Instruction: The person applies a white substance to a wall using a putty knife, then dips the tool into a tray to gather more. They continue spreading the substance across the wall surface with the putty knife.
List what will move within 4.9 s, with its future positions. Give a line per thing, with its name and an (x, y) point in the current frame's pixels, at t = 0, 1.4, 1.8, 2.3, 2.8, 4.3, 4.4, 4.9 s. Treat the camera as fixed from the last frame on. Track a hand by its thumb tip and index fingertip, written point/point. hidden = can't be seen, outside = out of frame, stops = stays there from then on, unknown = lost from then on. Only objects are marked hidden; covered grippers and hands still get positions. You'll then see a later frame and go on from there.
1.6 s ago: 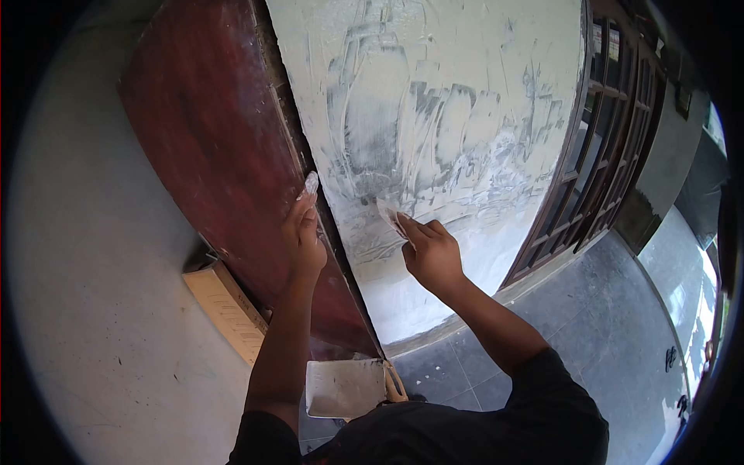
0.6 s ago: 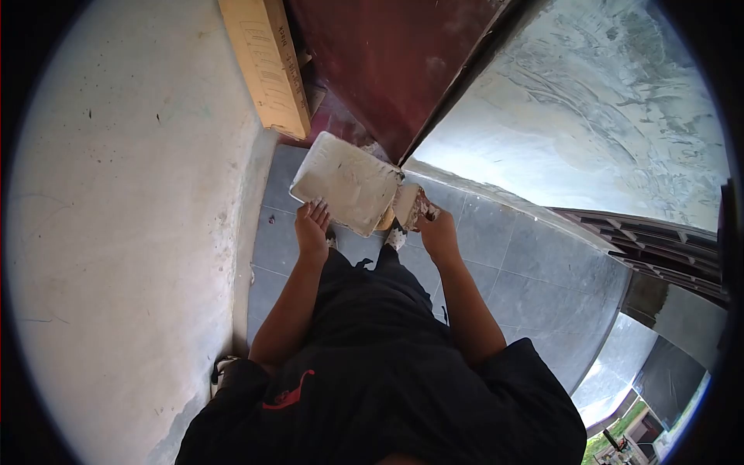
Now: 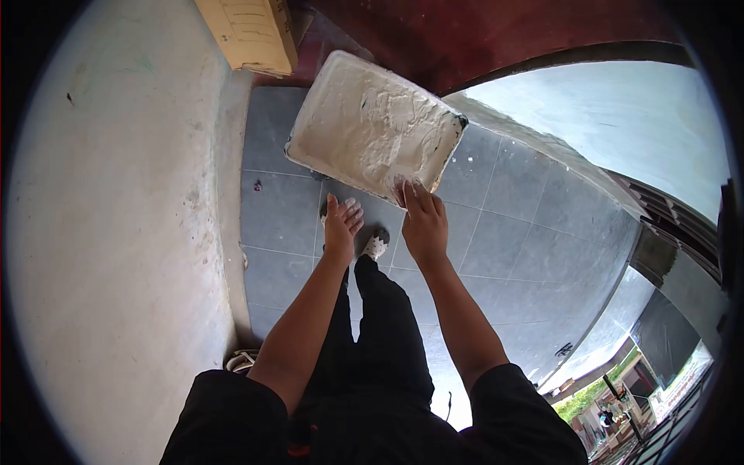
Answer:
red putty knife coated in white putty: (407, 186) (421, 209) (413, 203) (410, 190) (393, 187) (431, 189) (425, 191) (406, 192)
left hand: (327, 195)/(353, 201) (328, 192)/(366, 193) stops
right hand: (413, 209)/(407, 183) (431, 227)/(425, 206) (427, 210)/(421, 197) (422, 196)/(420, 185) (407, 191)/(405, 184) (445, 193)/(445, 185) (440, 195)/(438, 187) (422, 190)/(423, 178)

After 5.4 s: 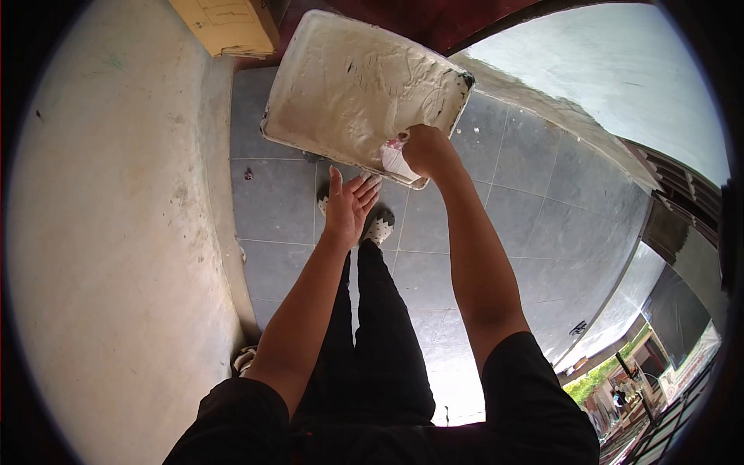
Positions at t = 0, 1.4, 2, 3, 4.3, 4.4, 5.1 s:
red putty knife coated in white putty: (398, 157) (703, 255) hidden hidden hidden hidden hidden
right hand: (412, 145)/(411, 143) (693, 295)/(704, 236) unknown

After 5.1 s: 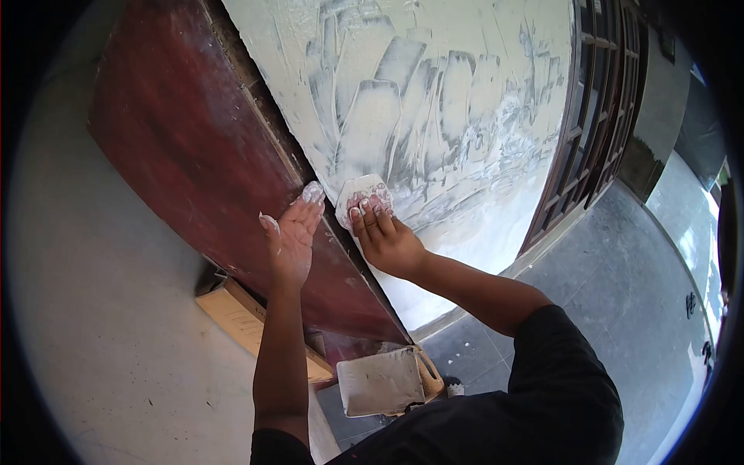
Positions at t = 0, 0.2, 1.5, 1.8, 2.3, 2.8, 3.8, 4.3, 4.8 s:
red putty knife coated in white putty: (364, 198) (380, 233) (404, 221) (438, 160) (434, 167) (376, 227) (377, 200) (410, 160) (460, 164)
right hand: (371, 234)/(360, 210) (394, 264)/(389, 236) (418, 249)/(413, 221) (432, 192)/(435, 166) (438, 199)/(441, 168) (390, 257)/(378, 232) (386, 233)/(371, 214) (416, 200)/(408, 173) (464, 196)/(465, 169)

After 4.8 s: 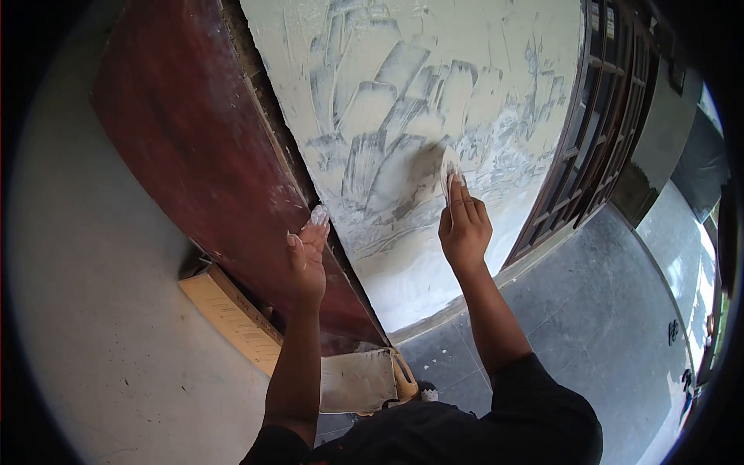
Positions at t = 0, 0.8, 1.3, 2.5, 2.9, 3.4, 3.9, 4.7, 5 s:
red putty knife coated in white putty: (451, 172) (397, 207) (459, 158) (380, 362) (390, 410) (376, 402) (382, 405) stops
left hand: (284, 238)/(316, 219) (292, 236)/(317, 216) (293, 239)/(317, 218) (294, 415)/(313, 401) (318, 436)/(341, 431) (348, 422)/(367, 416) (347, 417)/(370, 409) (347, 418)/(370, 411) unknown
right hand: (452, 204)/(455, 178) (393, 239)/(388, 216) (450, 188)/(455, 163) (392, 365)/(383, 358) (397, 413)/(395, 408) (382, 408)/(374, 401) (386, 415)/(381, 407) (393, 401)/(389, 396) (390, 399)/(386, 395)

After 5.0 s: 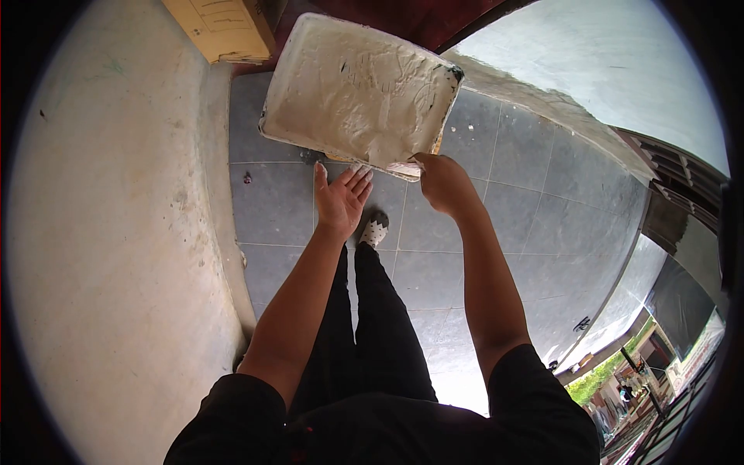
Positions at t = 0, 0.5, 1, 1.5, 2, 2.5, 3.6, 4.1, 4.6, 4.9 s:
red putty knife coated in white putty: (406, 167) (401, 157) (389, 149) (414, 163) (408, 151) (386, 153) (353, 139) (341, 140) (333, 137) (328, 132)
right hand: (427, 168)/(419, 155) (424, 163)/(412, 146) (408, 153)/(399, 140) (435, 165)/(427, 150) (429, 154)/(419, 141) (405, 160)/(399, 145) (369, 143)/(366, 133) (357, 144)/(355, 135) (349, 139)/(349, 129) (340, 134)/(342, 122)

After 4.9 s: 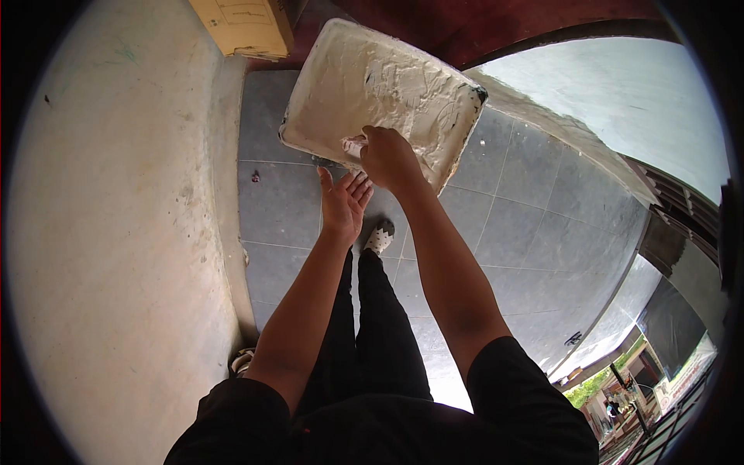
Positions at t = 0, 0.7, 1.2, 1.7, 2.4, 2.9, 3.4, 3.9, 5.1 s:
red putty knife coated in white putty: (353, 145) (349, 135) (357, 143) (395, 147) (347, 149) (400, 137) (386, 159) (433, 184) (420, 189)
left hand: (316, 169)/(358, 169) (337, 164)/(351, 164) (307, 145)/(316, 145) (312, 141)/(323, 141) (296, 162)/(332, 156) (295, 162)/(332, 156) (312, 178)/(352, 171) (326, 185)/(368, 181) (358, 193)/(399, 197)
right hand: (367, 149)/(368, 137) (363, 132)/(366, 115) (370, 139)/(372, 125) (409, 148)/(416, 132) (362, 149)/(363, 141) (414, 142)/(419, 129) (396, 177)/(387, 171) (445, 192)/(434, 176) (432, 187)/(430, 175)

